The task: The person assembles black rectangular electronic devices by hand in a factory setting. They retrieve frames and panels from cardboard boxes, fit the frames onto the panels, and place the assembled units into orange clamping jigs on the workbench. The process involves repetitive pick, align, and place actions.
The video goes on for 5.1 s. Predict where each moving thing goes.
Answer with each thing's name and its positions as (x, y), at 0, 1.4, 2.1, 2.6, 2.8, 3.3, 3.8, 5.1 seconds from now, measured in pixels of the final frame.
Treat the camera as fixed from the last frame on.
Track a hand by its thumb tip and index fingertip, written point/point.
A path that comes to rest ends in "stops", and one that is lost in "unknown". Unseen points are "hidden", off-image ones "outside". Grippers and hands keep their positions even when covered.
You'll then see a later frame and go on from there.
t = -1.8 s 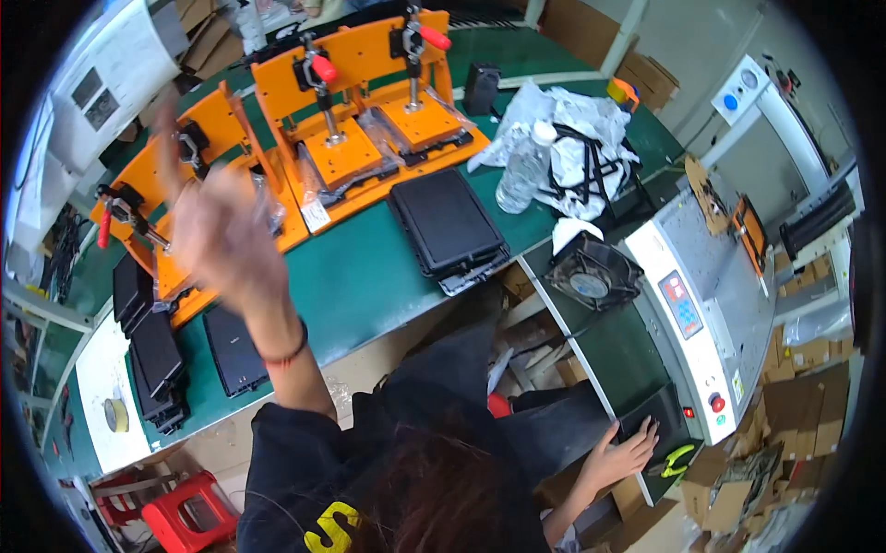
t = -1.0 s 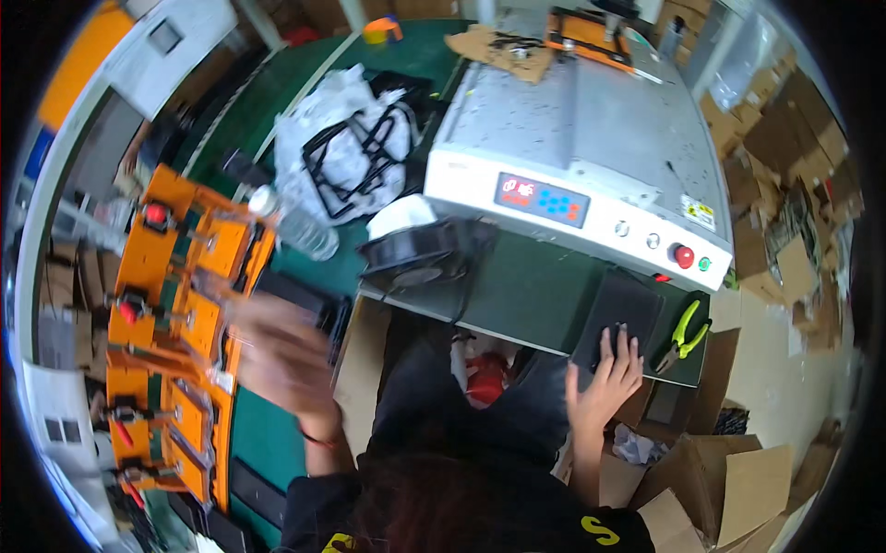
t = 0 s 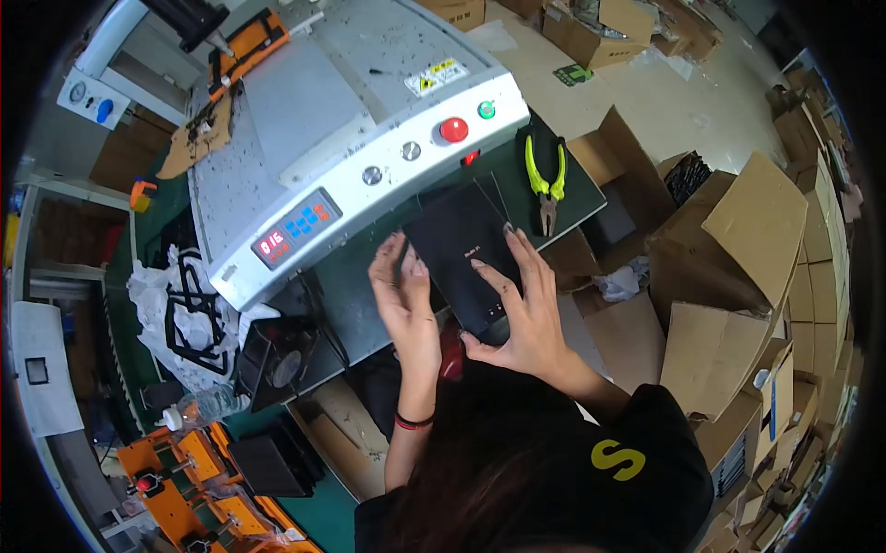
black rectangular plastic frame: hidden (719, 337) (771, 325) (559, 306) (422, 330) (472, 329) (633, 248) (417, 350)
black tablet back panel: (464, 257) (473, 234) stops
left hand: (417, 263)/(390, 238) (384, 243)/(372, 224) (373, 267)/(359, 246) (479, 330)/(519, 282) (405, 350)/(436, 299) (415, 336)/(399, 318) (503, 294)/(472, 251) (336, 388)/(331, 345)
right hand: (474, 331)/(482, 264) (704, 339)/(709, 336) (783, 331)/(784, 330) (618, 358)/(610, 336) (488, 401)/(443, 406) (523, 396)/(498, 362) (715, 283)/(693, 282) (496, 397)/(476, 392)

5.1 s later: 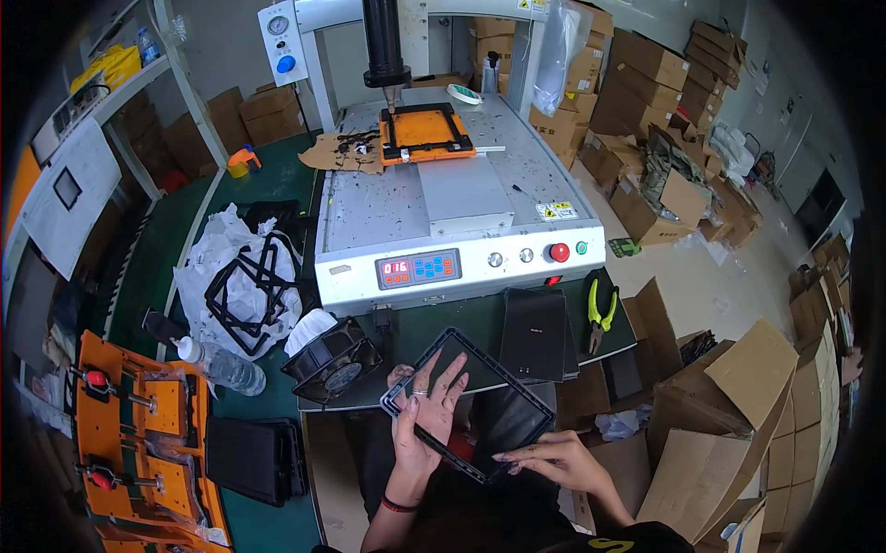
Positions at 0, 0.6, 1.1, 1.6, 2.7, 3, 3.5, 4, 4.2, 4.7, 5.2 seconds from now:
black rectangular plastic frame: (425, 131) (425, 131) (425, 131) (413, 139) (316, 422) (354, 411) (391, 398) (507, 402) (464, 424) (420, 427) (411, 393)
black rectangular plastic frame: (468, 405) (546, 325) (546, 319) (572, 325) (435, 161) (427, 148) stops
black tablet back panel: (534, 333) (534, 333) (534, 333) (534, 333) (534, 333) (534, 333) (534, 333) (534, 333) (534, 333) (534, 331) (582, 320)
left hand: (404, 400)/(414, 364) (360, 267)/(384, 246) (354, 255)/(338, 234) (447, 134)/(366, 128) (360, 507)/(269, 420) (367, 490)/(295, 400) (427, 484)/(361, 378) (443, 453)/(451, 396) (405, 448)/(522, 438) (365, 449)/(446, 382) (387, 419)/(423, 346)
right hand: (521, 463)/(506, 455) (558, 411)/(552, 404) (559, 395)/(551, 388) (576, 398)/(570, 391) (437, 189)/(439, 184) (558, 230)/(571, 205) (576, 273)/(593, 241) (595, 360)/(495, 308) (552, 381)/(434, 353) (507, 370)/(545, 338) (601, 362)/(605, 316)

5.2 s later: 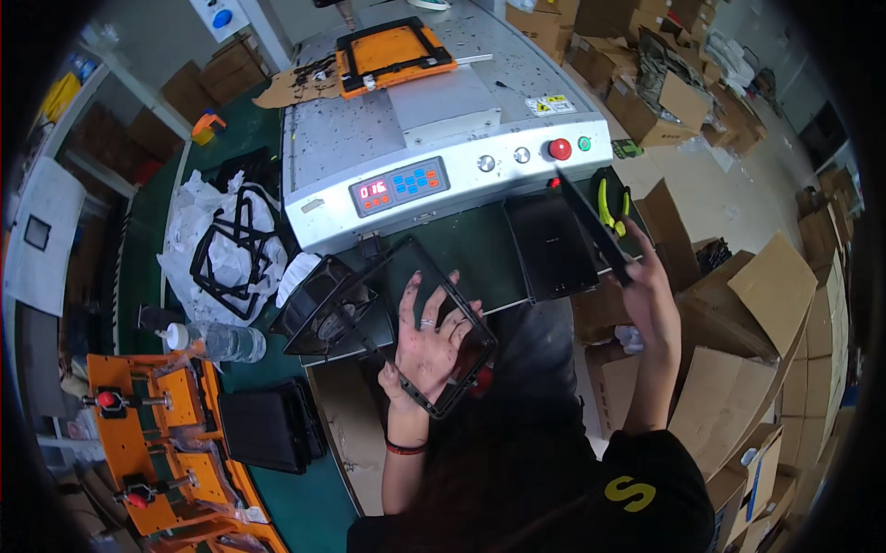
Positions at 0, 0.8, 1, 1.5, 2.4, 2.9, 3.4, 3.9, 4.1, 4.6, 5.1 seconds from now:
black rectangular plastic frame: (415, 326) (431, 324) (431, 324) (443, 329) (362, 421) outside (327, 524) outside outside outside outside
black tablet back panel: (594, 227) (445, 319) (442, 319) (447, 328) (372, 400) outside (335, 512) outside outside (279, 552) outside
left hand: (384, 368)/(418, 273) (424, 379)/(451, 289) (423, 377)/(452, 287) (398, 374)/(465, 282) (355, 463)/(316, 452) outside unknown
right hand: (622, 275)/(619, 221) (469, 407)/(498, 304) (467, 408)/(493, 308) (479, 398)/(515, 298) (412, 413)/(381, 380) outside (374, 530)/(369, 538) outside outside outside outside

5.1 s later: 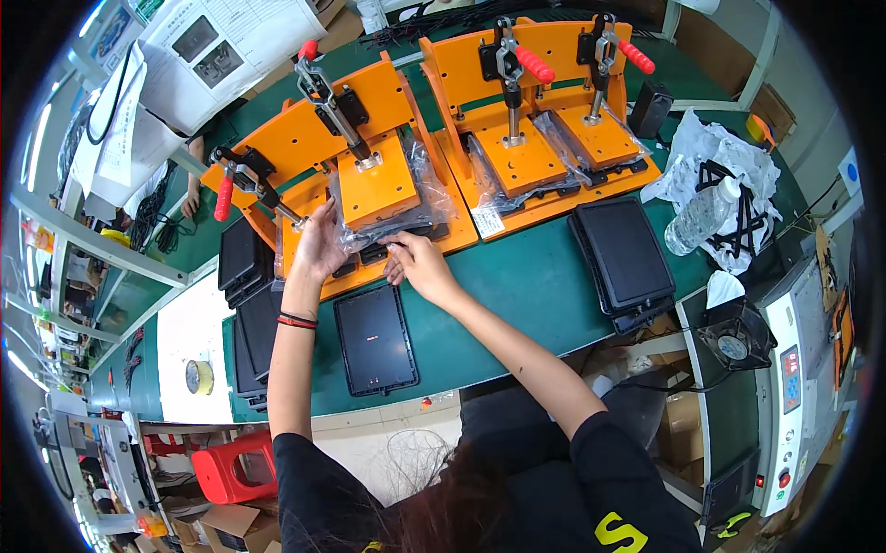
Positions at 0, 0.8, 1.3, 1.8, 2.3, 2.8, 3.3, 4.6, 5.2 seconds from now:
assembled black tablet shell: hidden (397, 240) (474, 299) (522, 321) (524, 321) (526, 310) (526, 315) (626, 250) hidden
left hand: (330, 200)/(354, 197) (334, 199)/(349, 196) (330, 179)/(351, 170) (309, 176)/(316, 172) (234, 43)/(270, 31) (459, 194)/(441, 176) (472, 231)/(501, 243) (633, 191)/(614, 184) (729, 457)/(741, 442)
right hand: (391, 246)/(381, 247) (403, 239)/(400, 248) (495, 351)/(490, 353) (535, 383)/(522, 388) (529, 378)/(519, 389) (547, 359)/(540, 361) (549, 373)/(551, 369) (606, 355)/(626, 347) outside

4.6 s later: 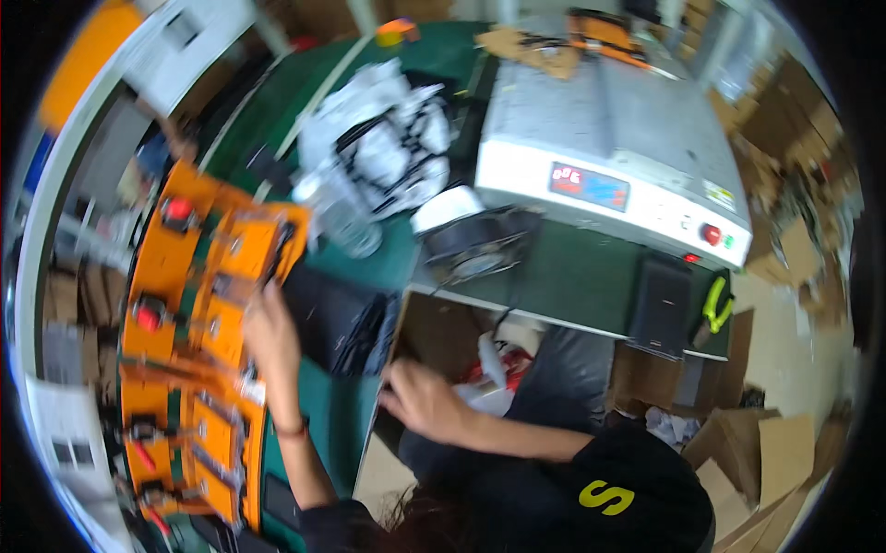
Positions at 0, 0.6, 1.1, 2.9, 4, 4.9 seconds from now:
black rectangular plastic frame: hidden hidden (692, 529) (563, 340) (609, 209) (590, 211)
left hand: (270, 287)/(268, 287) (622, 298)/(621, 270) (619, 280)/(618, 265) (511, 303)/(548, 297) (586, 262)/(596, 240) (568, 250)/(577, 228)
right hand: (386, 397)/(391, 377) (719, 390)/(737, 378) (705, 540)/(699, 546) (623, 369)/(618, 351) (605, 289)/(610, 273) (592, 278)/(594, 265)

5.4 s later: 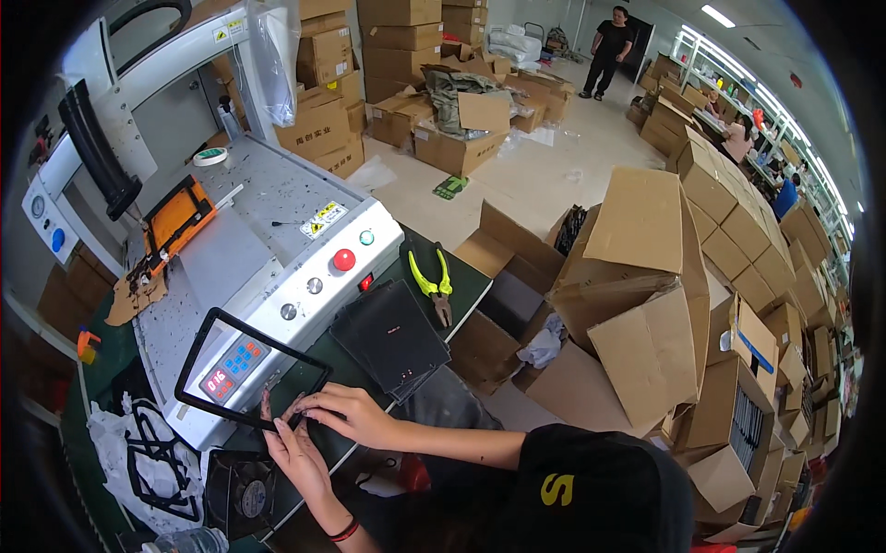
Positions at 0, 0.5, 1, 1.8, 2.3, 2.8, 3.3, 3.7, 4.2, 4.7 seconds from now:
black rectangular plastic frame: (179, 217) (179, 217) (179, 217) (179, 217) (179, 217) (179, 217) (179, 217) (179, 217) (204, 253) (143, 514)
black rectangular plastic frame: (252, 373) (250, 372) (244, 365) (244, 363) (246, 366) (242, 369) (244, 368) (390, 265) (417, 273) (196, 237)
left hand: (276, 419)/(265, 392) (274, 420)/(265, 392) (269, 417)/(261, 390) (265, 416)/(261, 389) (264, 419)/(260, 390) (265, 419)/(257, 390) (269, 425)/(261, 395) (207, 313)/(166, 313) (221, 229)/(142, 248) (197, 519)/(107, 504)
right hand: (314, 416)/(302, 405) (312, 416)/(299, 404) (305, 412)/(292, 399) (306, 413)/(293, 400) (305, 418)/(293, 406) (304, 416)/(293, 406) (312, 417)/(298, 408) (428, 354)/(415, 344) (456, 341)/(447, 331) (235, 272)/(226, 265)

